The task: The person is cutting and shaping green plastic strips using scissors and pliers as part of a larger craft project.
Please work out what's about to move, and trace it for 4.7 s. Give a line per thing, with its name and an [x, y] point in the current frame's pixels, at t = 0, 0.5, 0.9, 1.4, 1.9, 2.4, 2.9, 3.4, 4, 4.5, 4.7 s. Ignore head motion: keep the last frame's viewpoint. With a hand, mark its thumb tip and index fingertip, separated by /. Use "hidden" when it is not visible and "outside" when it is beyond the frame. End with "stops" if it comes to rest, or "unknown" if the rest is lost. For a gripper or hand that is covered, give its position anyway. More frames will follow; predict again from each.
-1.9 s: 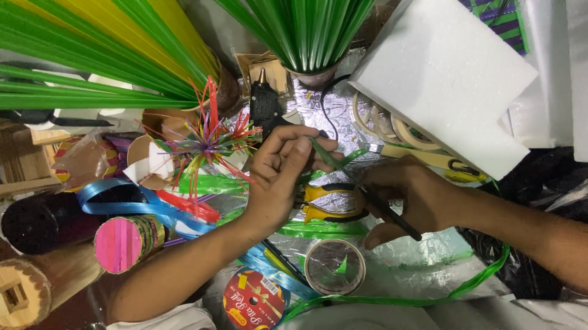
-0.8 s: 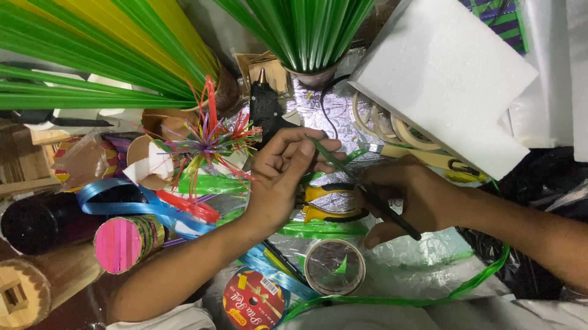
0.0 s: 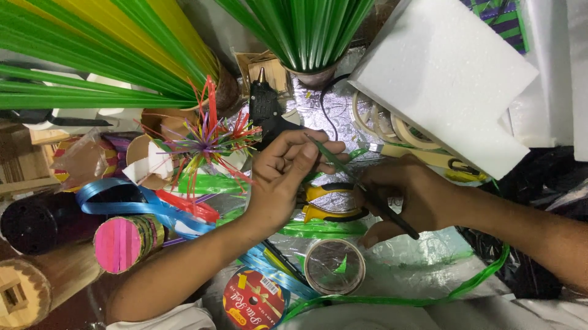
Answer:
left hand: [313, 149]/[324, 142] [312, 150]/[324, 143] [312, 151]/[325, 147] [312, 151]/[325, 147] [305, 148]/[314, 135] [300, 146]/[308, 134] [307, 147]/[309, 134] [305, 149]/[308, 132] [305, 147]/[310, 132] [305, 147]/[312, 132] [309, 150]/[316, 135]
right hand: [363, 247]/[372, 212] [366, 246]/[367, 211] [365, 248]/[365, 210] [367, 246]/[373, 212] [372, 252]/[377, 215] [373, 250]/[367, 215] [374, 251]/[364, 216] [375, 256]/[374, 224] [370, 249]/[373, 219] stops

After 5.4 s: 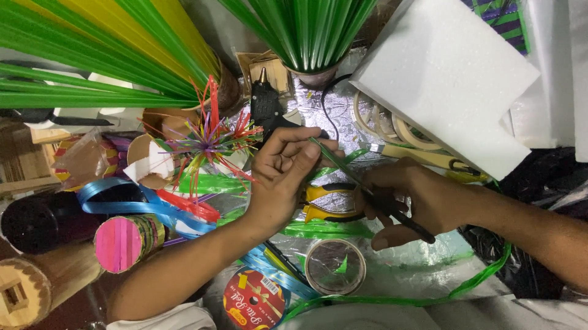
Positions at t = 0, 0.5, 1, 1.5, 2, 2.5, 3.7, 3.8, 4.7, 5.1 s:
black-handled scissors: [371, 194] [371, 194] [371, 193] [378, 188] [385, 185] [375, 194] [378, 194] [378, 194] [392, 232] [370, 223]
short green plastic strip: [330, 154] [330, 155] [328, 154] [334, 149] [340, 141] [329, 156] [331, 155] [331, 155] [327, 164] [344, 207]
left hand: [314, 150]/[317, 135] [314, 150]/[317, 135] [306, 146]/[318, 132] [324, 156]/[320, 125] [334, 169]/[336, 145] [309, 149]/[320, 136] [310, 147]/[319, 138] [311, 147]/[320, 139] [306, 158]/[310, 145] [324, 205]/[318, 194]
right hand: [372, 248]/[373, 219] [369, 244]/[375, 217] [370, 243]/[380, 217] [395, 244]/[372, 218] [410, 243]/[374, 215] [393, 254]/[372, 223] [398, 246]/[378, 225] [397, 247]/[378, 223] [411, 298]/[377, 239] [409, 244]/[368, 205]

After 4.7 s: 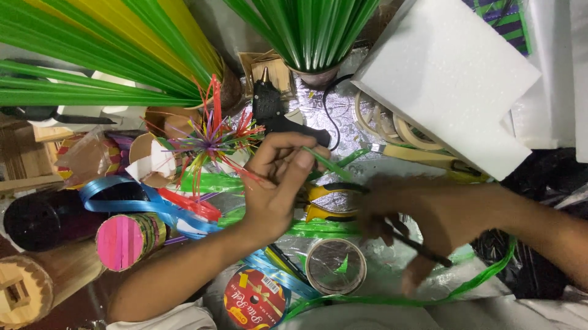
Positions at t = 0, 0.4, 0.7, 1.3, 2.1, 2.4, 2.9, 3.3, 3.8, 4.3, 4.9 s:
black-handled scissors: [393, 231] [370, 222] [371, 229] [371, 229] [371, 229] [371, 229] [371, 229] [362, 236] [396, 190] [404, 196] [426, 203]
short green plastic strip: [328, 163] [344, 202] [356, 195] [367, 198] [509, 117] stops
left hand: [308, 157]/[312, 144] [325, 204]/[319, 193] [334, 196]/[334, 186] [356, 198]/[362, 187] [326, 246]/[336, 245] [307, 259]/[319, 246] [298, 298]/[302, 288] [301, 319]/[306, 306] [325, 309]/[280, 312] outside/[335, 313] [291, 241]/[273, 242]
right hand: [411, 297]/[378, 239] [409, 244]/[369, 204] [364, 232]/[366, 187] [399, 207]/[384, 209] [404, 192]/[371, 175] [390, 210]/[369, 195] [353, 225]/[348, 208] [357, 224]/[363, 215] [371, 194]/[365, 176] [393, 216]/[357, 195] [371, 195]/[399, 202]

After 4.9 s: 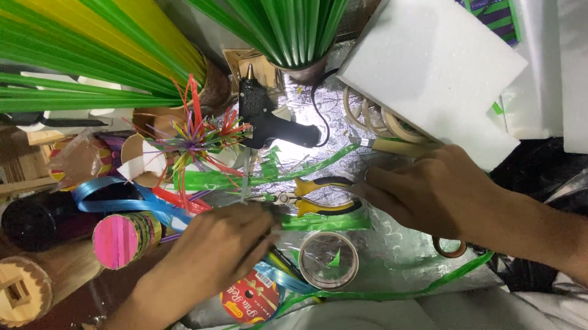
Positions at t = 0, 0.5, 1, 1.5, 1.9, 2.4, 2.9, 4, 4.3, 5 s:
black-handled scissors: [390, 200] [384, 195] [359, 178] [341, 177] [338, 177] [310, 172] [316, 154] [330, 167] [318, 171] [311, 175]
short green plastic strip: hidden hidden [278, 203] [293, 161] [308, 150] [303, 148] [292, 137] [310, 153] [307, 168] [321, 181]
left hand: [280, 237]/[263, 238] [277, 230]/[267, 229] [278, 226]/[267, 227] [285, 185]/[289, 166] [305, 171]/[309, 159] [305, 173]/[317, 169] [297, 162]/[309, 159] [297, 177]/[311, 145] [306, 183]/[316, 167] [311, 187]/[328, 171]
right hand: [358, 189]/[386, 196] [352, 193]/[378, 195] [351, 192]/[330, 170] [359, 191]/[335, 149] [351, 196]/[338, 160] [346, 200]/[318, 166] [370, 191]/[338, 164] [386, 234]/[351, 180] [376, 239]/[336, 184] [359, 236]/[338, 184]

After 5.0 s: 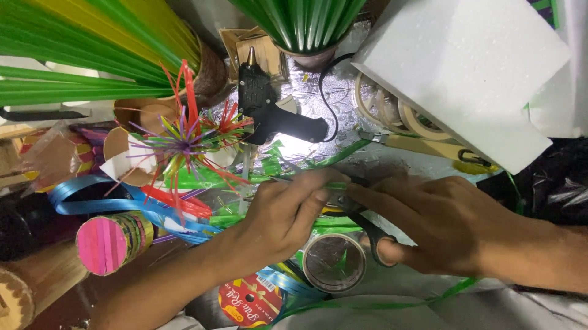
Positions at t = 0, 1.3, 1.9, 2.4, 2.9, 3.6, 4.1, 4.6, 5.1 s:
black-handled scissors: [342, 200] [365, 163] [358, 212] [367, 218] [368, 220] [368, 218] [362, 212] [360, 209] [358, 206]
short green plastic strip: [333, 186] [330, 187] [291, 151] [282, 147] [284, 149] [296, 157] [302, 155] stops
left hand: [322, 194]/[341, 175] [337, 195]/[342, 182] [287, 152]/[300, 151] [276, 146]/[291, 149] [274, 146]/[290, 149] [293, 158]/[306, 160] [304, 162]/[315, 160] [305, 158]/[319, 154] [304, 157]/[317, 157]
right hand: [373, 245]/[349, 187] [361, 201]/[370, 152] [375, 268]/[342, 204] [387, 277]/[357, 224] [386, 276]/[364, 228] [383, 271]/[361, 227] [376, 263]/[351, 215] [368, 255]/[340, 213] [363, 252]/[337, 213]

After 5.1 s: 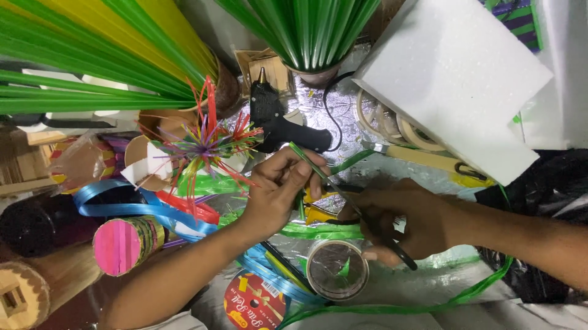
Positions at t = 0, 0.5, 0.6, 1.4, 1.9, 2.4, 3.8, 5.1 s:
left hand: [308, 165]/[321, 165] [304, 164]/[301, 138] [304, 163]/[301, 135] [308, 162]/[305, 134] [308, 163]/[307, 137] [307, 162]/[307, 136] [312, 167]/[312, 143] [306, 164]/[305, 136]
right hand: [364, 255]/[339, 219] [362, 251]/[340, 215] [362, 252]/[341, 215] [355, 252]/[335, 214] [356, 253]/[337, 213] [354, 253]/[334, 214] [352, 254]/[334, 212] [357, 254]/[336, 210]

